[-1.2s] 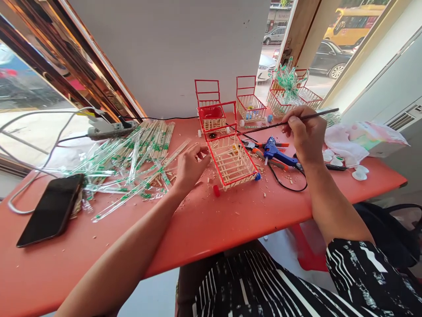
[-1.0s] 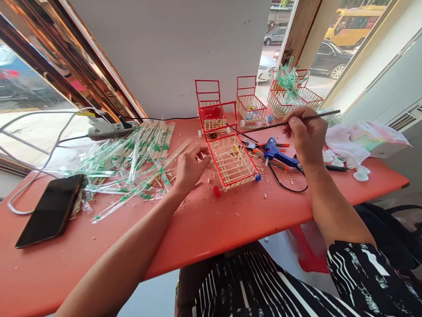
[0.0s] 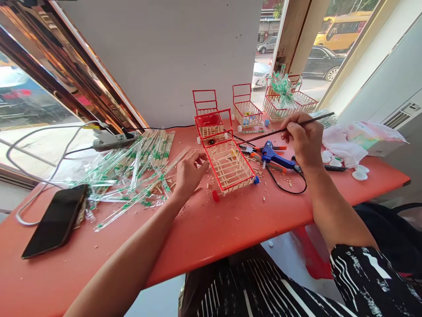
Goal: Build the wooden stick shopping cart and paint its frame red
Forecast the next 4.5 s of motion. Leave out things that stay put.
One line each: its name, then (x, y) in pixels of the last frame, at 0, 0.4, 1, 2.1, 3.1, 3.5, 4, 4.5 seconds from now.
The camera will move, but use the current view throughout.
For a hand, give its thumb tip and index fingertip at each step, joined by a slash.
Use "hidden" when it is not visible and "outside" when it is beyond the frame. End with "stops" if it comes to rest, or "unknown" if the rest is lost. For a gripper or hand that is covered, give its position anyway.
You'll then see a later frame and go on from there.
thin black paintbrush: (287, 129) (283, 129) (293, 126) (297, 130) (288, 128) (281, 127) (281, 127) (287, 123)
right hand: (282, 121)/(281, 130) (277, 122)/(278, 131) (287, 118)/(285, 131) (294, 122)/(291, 133) (288, 117)/(283, 131) (286, 118)/(276, 128) (283, 117)/(278, 129) (293, 114)/(285, 124)

